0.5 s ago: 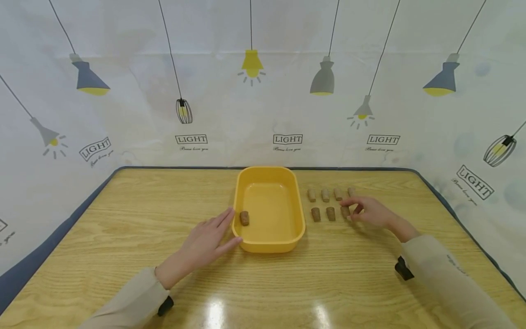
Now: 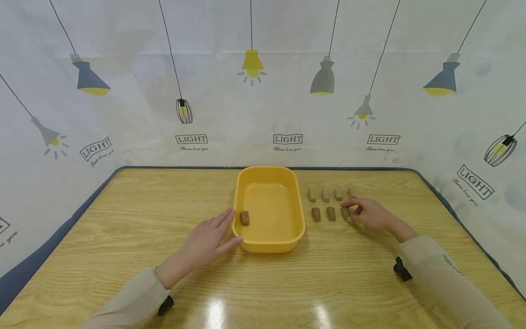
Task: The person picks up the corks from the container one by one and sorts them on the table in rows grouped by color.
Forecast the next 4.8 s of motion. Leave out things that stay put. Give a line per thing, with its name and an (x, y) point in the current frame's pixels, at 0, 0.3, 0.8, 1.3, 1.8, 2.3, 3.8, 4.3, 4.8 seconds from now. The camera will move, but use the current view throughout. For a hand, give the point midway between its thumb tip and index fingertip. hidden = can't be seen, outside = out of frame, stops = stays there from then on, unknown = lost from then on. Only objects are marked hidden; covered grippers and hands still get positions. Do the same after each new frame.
right hand: (341, 210) (342, 209) (334, 193) (306, 175) (277, 173) (255, 179) (248, 216) (248, 216) (249, 209)

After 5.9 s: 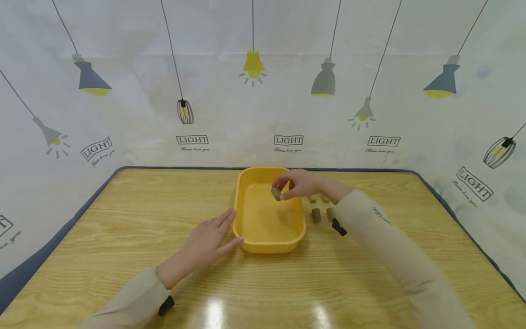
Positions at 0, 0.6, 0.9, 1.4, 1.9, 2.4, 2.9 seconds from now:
dark brown cork: (276, 194) (307, 194) (325, 198) (353, 207) (360, 212) stops
right hand: (276, 193) (306, 192) (323, 195) (349, 204) (357, 209) stops

